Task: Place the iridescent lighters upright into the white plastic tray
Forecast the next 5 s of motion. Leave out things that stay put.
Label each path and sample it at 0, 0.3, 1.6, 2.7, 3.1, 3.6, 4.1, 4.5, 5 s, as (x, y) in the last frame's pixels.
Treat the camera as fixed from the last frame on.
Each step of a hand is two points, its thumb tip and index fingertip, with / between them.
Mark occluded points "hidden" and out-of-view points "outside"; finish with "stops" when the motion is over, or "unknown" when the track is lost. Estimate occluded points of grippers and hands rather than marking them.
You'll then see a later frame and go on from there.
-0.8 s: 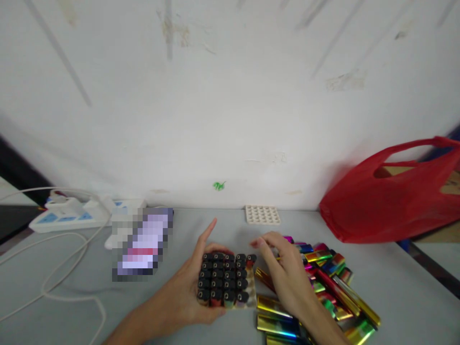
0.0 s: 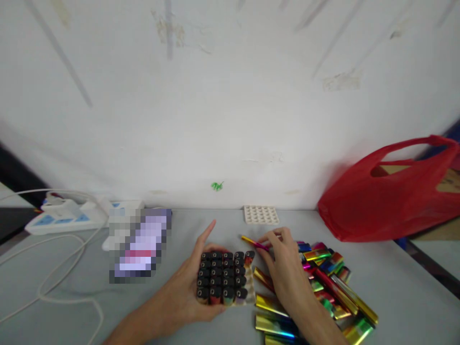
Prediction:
magenta and gold lighter: (256, 243) (258, 242) (275, 239) (276, 249) (274, 249) (270, 255) (273, 251) (257, 253) (250, 262)
right hand: (262, 247)/(257, 245) (264, 246)/(255, 244) (278, 221)/(272, 225) (274, 236)/(283, 266) (272, 235)/(278, 266) (267, 239)/(275, 272) (273, 232)/(268, 258) (253, 243)/(251, 250) (246, 261)/(245, 256)

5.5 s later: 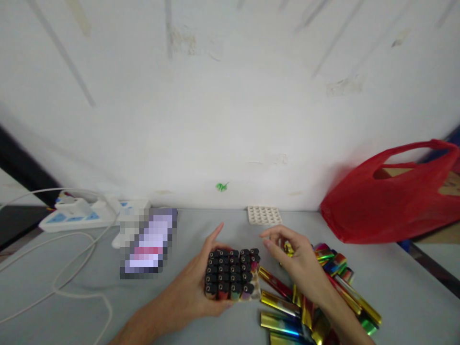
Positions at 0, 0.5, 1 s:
red and gold lighter: (276, 284) (273, 275) (266, 220)
right hand: (264, 242)/(261, 244) (273, 275)/(275, 276) (275, 217)/(267, 219)

